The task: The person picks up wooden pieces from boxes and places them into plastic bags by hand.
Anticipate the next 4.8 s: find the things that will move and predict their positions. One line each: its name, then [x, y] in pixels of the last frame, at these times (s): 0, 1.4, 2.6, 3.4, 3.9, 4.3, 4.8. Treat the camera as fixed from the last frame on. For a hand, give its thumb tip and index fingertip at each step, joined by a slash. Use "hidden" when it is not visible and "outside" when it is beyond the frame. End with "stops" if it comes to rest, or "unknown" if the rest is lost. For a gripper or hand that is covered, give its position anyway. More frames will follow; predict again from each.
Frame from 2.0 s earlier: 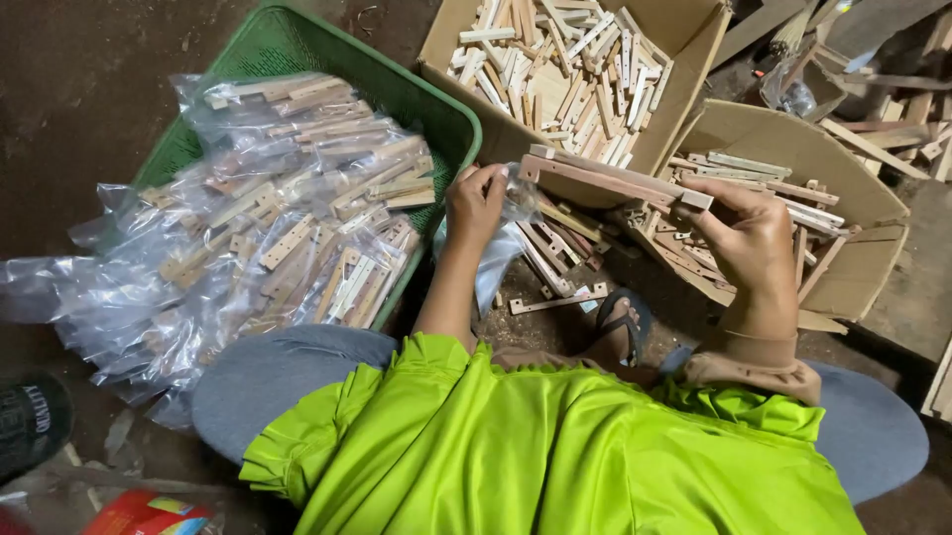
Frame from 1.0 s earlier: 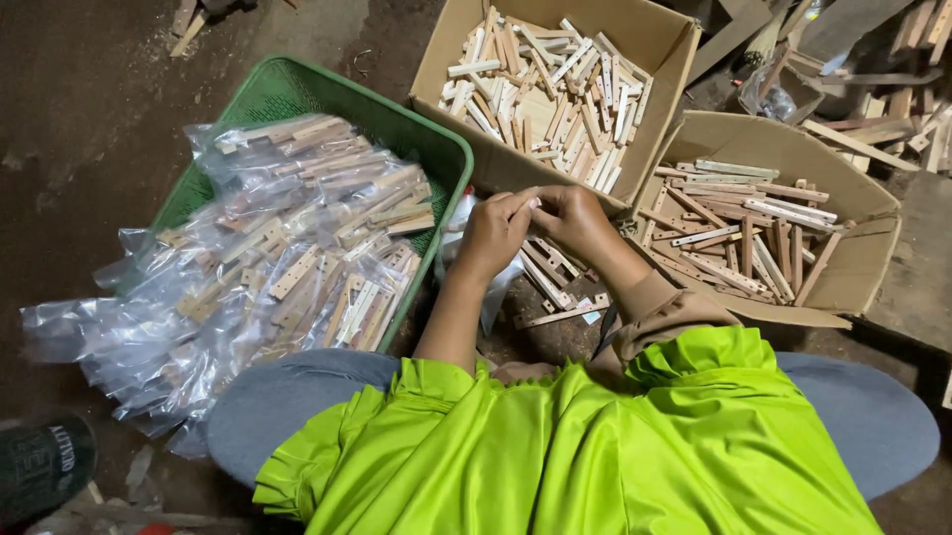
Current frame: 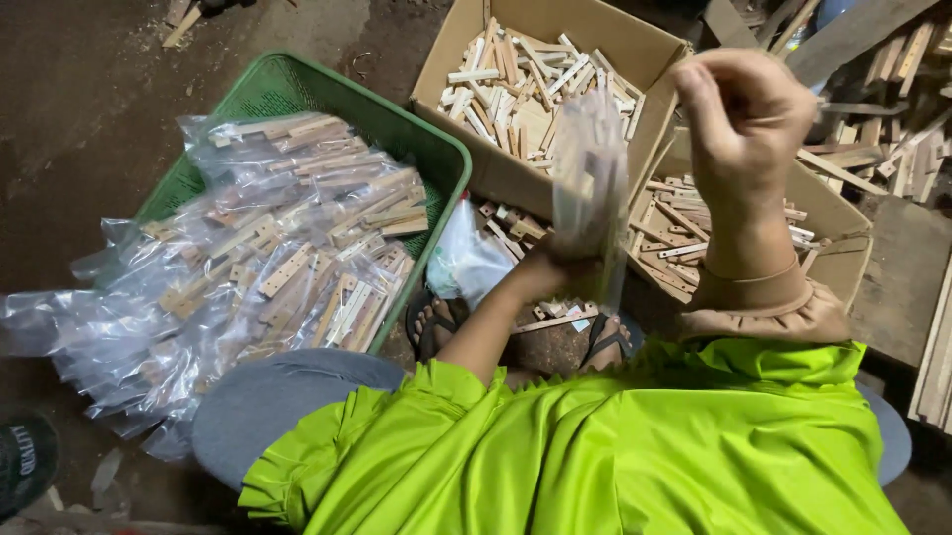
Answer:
clear plastic bag: [589, 186] [575, 239] [531, 269] [555, 201] [492, 225] [360, 191] [380, 232]
bunch of long pinkish wooden brackets: [592, 201] [575, 222] [527, 279] [545, 216] [503, 249] [379, 195] [391, 241]
left hand: [600, 270]/[600, 249] [565, 211]/[579, 200] [523, 203]/[518, 185] [566, 232]/[565, 224] [455, 175]/[462, 180] [301, 172]/[310, 176] [325, 232]/[318, 226]
right hand: [679, 66]/[677, 74] [591, 193]/[583, 195] [581, 260]/[578, 255] [567, 265]/[604, 179] [517, 281]/[515, 241] [544, 272]/[547, 252] [533, 283]/[536, 274]

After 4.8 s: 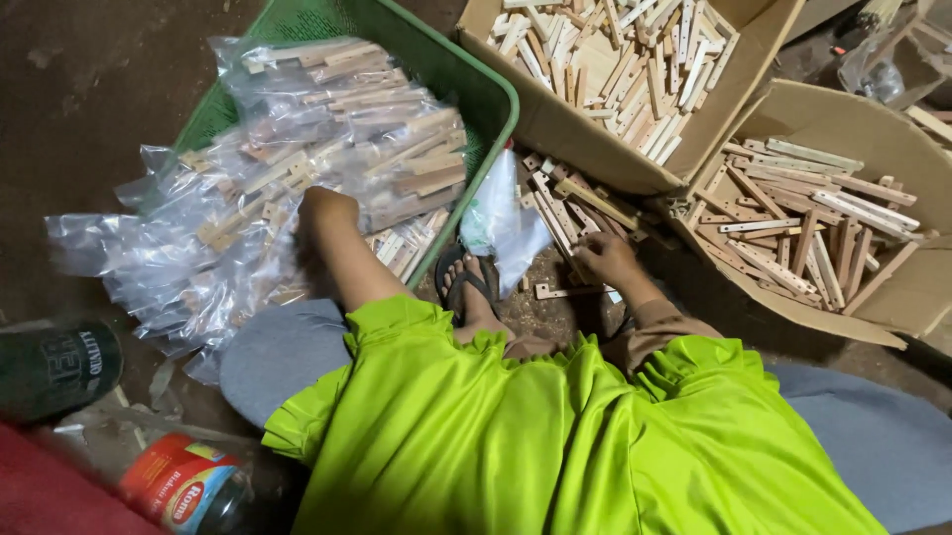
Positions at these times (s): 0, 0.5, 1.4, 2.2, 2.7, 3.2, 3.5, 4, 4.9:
clear plastic bag: [519, 250] [533, 241] [566, 222] [555, 231] [599, 215] [592, 193] [604, 210] [590, 180] [550, 172]
left hand: [359, 180]/[352, 173] [482, 207]/[478, 197] [563, 200]/[568, 193] [561, 190]/[561, 186] [626, 234]/[612, 223] [551, 175]/[541, 174] [600, 221]/[605, 199] [559, 169]/[575, 142] [531, 154]/[530, 144]
right hand: [574, 251]/[578, 241] [505, 251]/[502, 251] [617, 187]/[618, 185] [612, 193]/[634, 167] [618, 195]/[617, 196] [585, 229]/[576, 219] [615, 215]/[612, 202] [689, 237]/[698, 228] [825, 168]/[815, 159]

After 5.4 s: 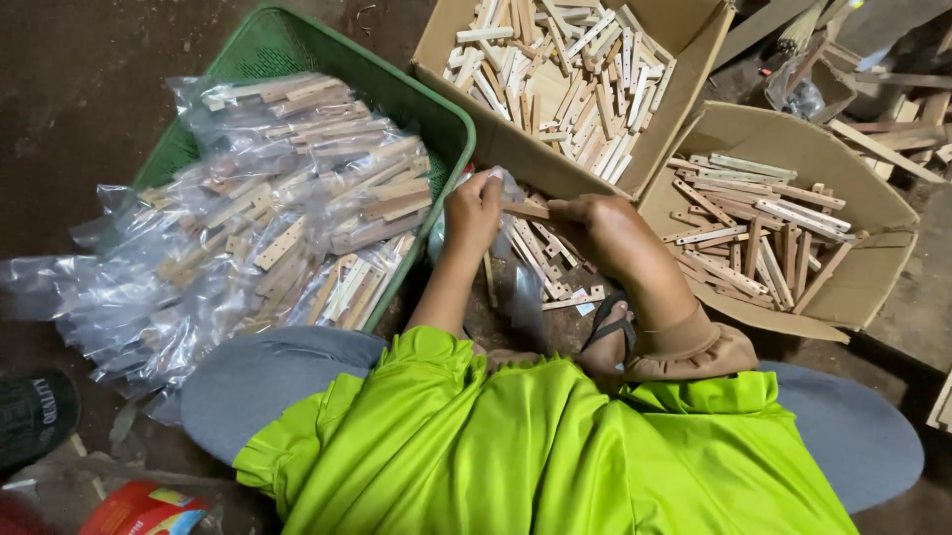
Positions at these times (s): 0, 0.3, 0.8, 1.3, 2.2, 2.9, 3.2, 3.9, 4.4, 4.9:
clear plastic bag: [506, 223] [520, 219] [517, 206] [485, 188] [484, 185] [481, 178] [481, 180] [464, 179] [465, 183] [475, 188]
bunch of short pale wooden sticks: hidden hidden hidden hidden [588, 78] [564, 75] [551, 73] hidden hidden hidden
thin wooden stick: [489, 281] [489, 281] [489, 281] [489, 281] [489, 281] [489, 281] [489, 281] [489, 251] [528, 232] hidden
left hand: [497, 176]/[499, 172] [525, 187]/[530, 182] [514, 180]/[520, 177] [497, 183]/[474, 159] [474, 154]/[474, 146] [474, 148]/[474, 147] [470, 149]/[473, 148] [447, 143]/[451, 140] [446, 140]/[452, 139] [462, 147]/[466, 148]
right hand: [555, 231]/[543, 216] [539, 219]/[537, 205] [556, 198]/[561, 197] [554, 227]/[560, 229] [603, 88]/[598, 81] [511, 106]/[510, 92] [583, 64]/[582, 46] [493, 267]/[507, 267] [560, 258]/[561, 253] [598, 258]/[607, 263]

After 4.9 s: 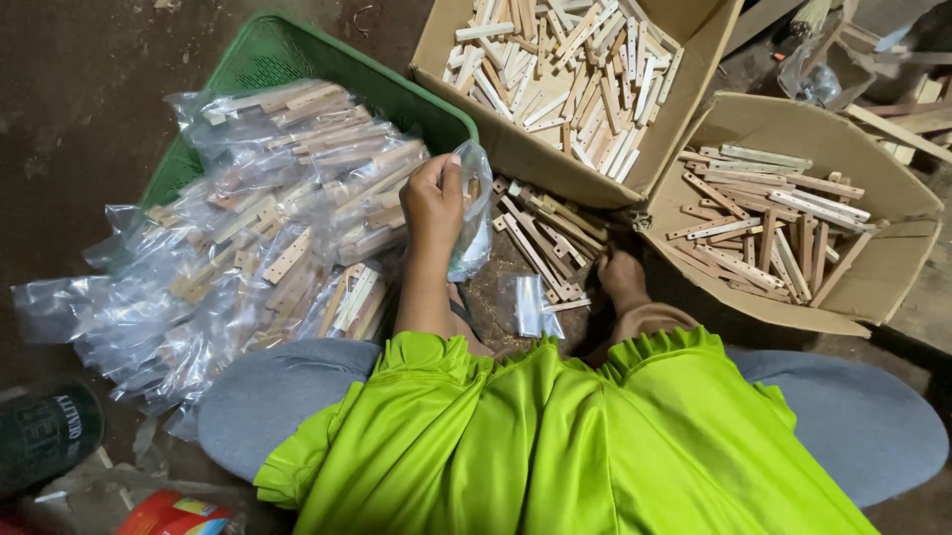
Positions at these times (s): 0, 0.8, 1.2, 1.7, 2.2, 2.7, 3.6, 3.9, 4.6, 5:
clear plastic bag: [472, 201] [495, 205] [499, 191] [526, 207] [515, 216] [541, 241] [546, 265] [537, 276] [546, 239] [608, 247]
bunch of long yellowish wooden brackets: [567, 224] [566, 213] [572, 215] [565, 218] [575, 212] [551, 232] [547, 244] [547, 242] [542, 248] [607, 261]
left hand: [456, 160]/[461, 160] [484, 177]/[490, 176] [489, 177]/[496, 176] [531, 200]/[537, 200] [530, 205]/[535, 208] [550, 210]/[560, 206] [538, 215]/[545, 211] [531, 211]/[543, 208] [530, 195]/[556, 175] [576, 296]/[592, 272]
right hand: [602, 257]/[611, 261] [608, 246]/[617, 240] [641, 249]/[647, 243] [624, 229]/[617, 207] [629, 218]/[635, 204] [569, 252]/[569, 237] [561, 271]/[569, 265] [570, 265]/[565, 260] [574, 255]/[578, 248] [639, 145]/[642, 140]

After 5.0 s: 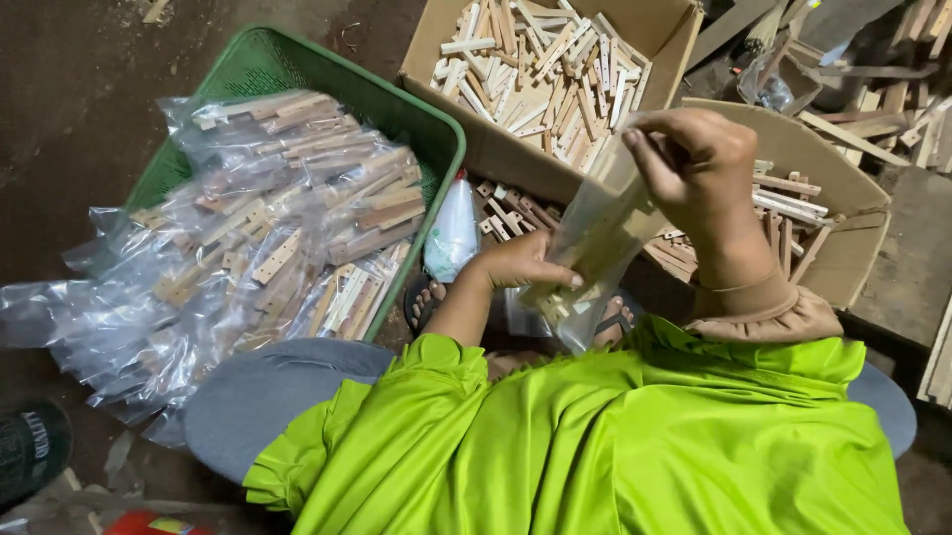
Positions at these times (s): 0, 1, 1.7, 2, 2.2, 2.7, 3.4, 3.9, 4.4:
clear plastic bag: [598, 238] [532, 177] [578, 235] [594, 246] [517, 224] [314, 170] [338, 159] stops
bunch of long yellowish wooden brackets: [598, 250] [539, 209] [563, 249] [598, 256] [512, 253] [324, 156] [347, 152] stops
clear plastic bag: [522, 314] [522, 314] [522, 314] [522, 314] [522, 314] [522, 314] [546, 230] [530, 199] [520, 207]
left hand: [570, 285]/[584, 262] [558, 231]/[560, 214] [589, 254]/[584, 229] [575, 241]/[564, 258] [491, 168]/[512, 197] [274, 214]/[293, 214] [551, 261]/[553, 211] [497, 193]/[491, 188] [438, 178]/[441, 182]
right hand: [625, 133]/[628, 128] [572, 254]/[566, 229] [583, 206]/[591, 202] [609, 180]/[622, 205] [677, 158]/[682, 207] [535, 270]/[540, 265] [542, 223]/[539, 219] [559, 220]/[563, 218] [592, 231]/[595, 232]

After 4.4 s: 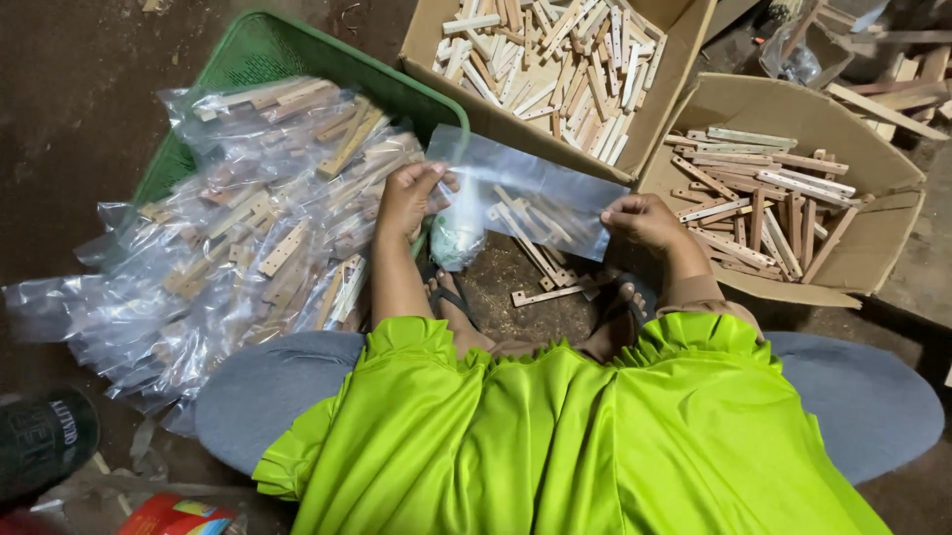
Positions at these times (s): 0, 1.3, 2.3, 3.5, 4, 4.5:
clear plastic bag: [524, 193] [566, 211] [541, 185] [536, 194] stops
left hand: [441, 164]/[445, 167] [555, 215]/[551, 204] [517, 190]/[514, 183] [522, 178]/[530, 177] [529, 181]/[532, 182] [526, 216]/[523, 201]
right hand: [601, 216]/[604, 216] [579, 213]/[578, 196] [664, 241]/[664, 239] [536, 209]/[541, 169] [536, 211]/[532, 203] [579, 114]/[587, 112]

